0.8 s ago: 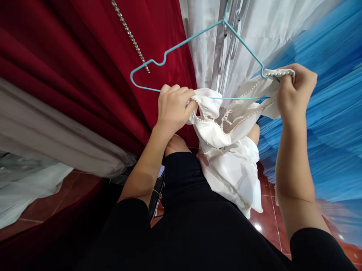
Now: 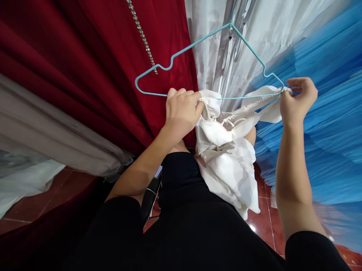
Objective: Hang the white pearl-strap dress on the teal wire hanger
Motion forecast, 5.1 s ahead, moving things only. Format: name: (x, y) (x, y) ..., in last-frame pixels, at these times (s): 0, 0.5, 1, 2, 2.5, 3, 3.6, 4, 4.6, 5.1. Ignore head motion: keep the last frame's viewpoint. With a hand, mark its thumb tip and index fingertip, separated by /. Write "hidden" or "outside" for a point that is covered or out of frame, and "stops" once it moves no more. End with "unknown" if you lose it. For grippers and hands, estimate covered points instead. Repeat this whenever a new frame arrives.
white pearl-strap dress: (225, 147) (226, 151) (227, 157) (223, 151) (225, 144) (224, 146) (222, 149) (219, 146) (226, 148) (229, 150)
teal wire hanger: (221, 63) (230, 65) (226, 64) (230, 64) (229, 64) (228, 64) (226, 64) (226, 62) (225, 62) (222, 63)
left hand: (201, 100)/(200, 106) (207, 103)/(209, 106) (179, 119)/(178, 113) (217, 101)/(217, 105) (214, 102)/(215, 107) (214, 101)/(215, 107) (214, 103)/(218, 101) (179, 84)/(187, 73) (186, 111)/(188, 110) (204, 103)/(214, 98)
right hand: (285, 90)/(284, 84) (234, 97)/(235, 98) (231, 100)/(238, 106) (243, 111)/(238, 106) (318, 82)/(326, 71) (310, 79)/(310, 72) (222, 92)/(226, 105) (222, 92)/(224, 106) (220, 93)/(221, 104) (260, 86)/(264, 71)

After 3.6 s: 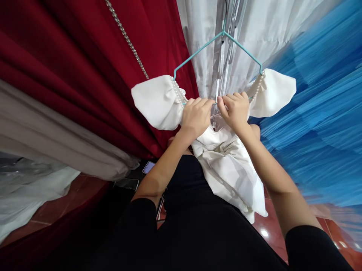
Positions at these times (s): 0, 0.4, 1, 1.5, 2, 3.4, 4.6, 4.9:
left hand: (211, 107)/(216, 104) (176, 91)/(182, 80) (184, 116)/(187, 115) (201, 107)/(211, 101) (199, 106)/(210, 100) (161, 65)/(156, 48) (209, 102)/(211, 110) (213, 107)/(218, 103)
right hand: (218, 95)/(223, 108) (217, 95)/(221, 108) (215, 96)/(219, 107) (254, 86)/(257, 71) (287, 87)/(286, 88) (238, 101)/(247, 114) (267, 66)/(273, 48) (220, 99)/(225, 109)

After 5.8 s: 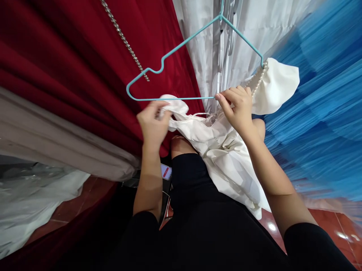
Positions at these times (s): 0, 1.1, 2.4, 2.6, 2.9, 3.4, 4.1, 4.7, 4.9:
white pearl-strap dress: (223, 147) (232, 149) (229, 153) (229, 155) (219, 149) (225, 150) (229, 144) (226, 147) (226, 147)
left hand: (165, 107)/(166, 105) (199, 104)/(207, 100) (194, 127)/(202, 121) (170, 120)/(169, 114) (125, 62)/(119, 63) (217, 86)/(216, 80) (217, 97)/(214, 109) (218, 97)/(217, 103) (208, 92)/(212, 85)
right hand: (216, 94)/(218, 102) (301, 57)/(292, 51) (224, 94)/(229, 104) (223, 95)/(228, 103) (223, 96)/(227, 103) (225, 97)/(225, 101) (327, 73)/(352, 65) (222, 87)/(226, 100) (222, 88)/(228, 104)

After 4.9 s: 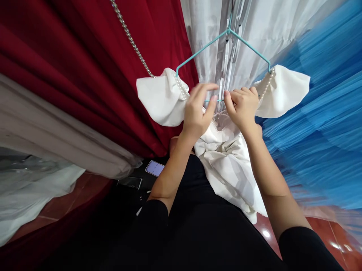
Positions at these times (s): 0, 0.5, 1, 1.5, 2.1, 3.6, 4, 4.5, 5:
white pearl-strap dress: (225, 149) (219, 142) (229, 149) (232, 151) (235, 149) (220, 150) (226, 154) (227, 149) (227, 147)
left hand: (211, 95)/(216, 89) (136, 72)/(136, 59) (209, 105)/(213, 97) (207, 106)/(211, 106) (210, 104)/(214, 106) (136, 75)/(138, 63) (195, 71)/(198, 67) (223, 100)/(216, 110) (218, 102)/(213, 112)
right hand: (224, 92)/(229, 107) (220, 93)/(233, 107) (217, 93)/(224, 107) (267, 78)/(262, 67) (272, 111)/(284, 96) (236, 95)/(245, 108) (236, 99)/(243, 110) (289, 110)/(300, 100) (297, 72)/(301, 61)

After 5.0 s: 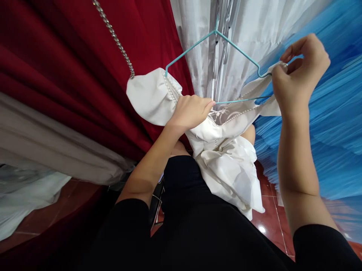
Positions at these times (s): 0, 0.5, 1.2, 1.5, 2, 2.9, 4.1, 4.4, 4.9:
white pearl-strap dress: (222, 147) (220, 148) (216, 146) (214, 142) (225, 148) (224, 148) (218, 154) (213, 152) (220, 152)
left hand: (211, 102)/(207, 112) (215, 102)/(209, 111) (172, 82)/(170, 66) (112, 70)/(102, 53) (199, 103)/(203, 98) (193, 104)/(199, 101) (149, 104)/(145, 108) (122, 61)/(116, 58) (217, 93)/(212, 101)
right hand: (284, 73)/(287, 62) (271, 65)/(270, 50) (211, 94)/(216, 107) (209, 97)/(215, 106) (207, 99)/(214, 106) (299, 79)/(299, 69) (225, 98)/(233, 106) (222, 99)/(231, 108) (223, 99)/(230, 108)

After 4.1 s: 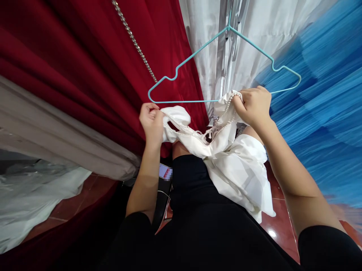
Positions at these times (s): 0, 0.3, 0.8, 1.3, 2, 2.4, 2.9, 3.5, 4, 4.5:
white pearl-strap dress: (226, 154) (221, 152) (228, 152) (230, 148) (229, 144) (228, 149) (227, 148) (222, 142) (235, 149) (233, 149)
left hand: (160, 105)/(156, 109) (135, 64)/(130, 62) (226, 92)/(220, 100) (226, 97)/(215, 112) (224, 98)/(213, 112) (223, 97)/(212, 108) (219, 91)/(221, 90) (127, 80)/(133, 69) (208, 100)/(213, 86) (211, 98)/(205, 107)
right hand: (234, 96)/(242, 105) (231, 98)/(241, 107) (231, 98)/(239, 107) (303, 102)/(317, 93) (319, 69)/(323, 44) (258, 67)/(255, 46) (225, 91)/(233, 106) (220, 91)/(234, 106) (217, 93)/(229, 108) (243, 84)/(241, 77)

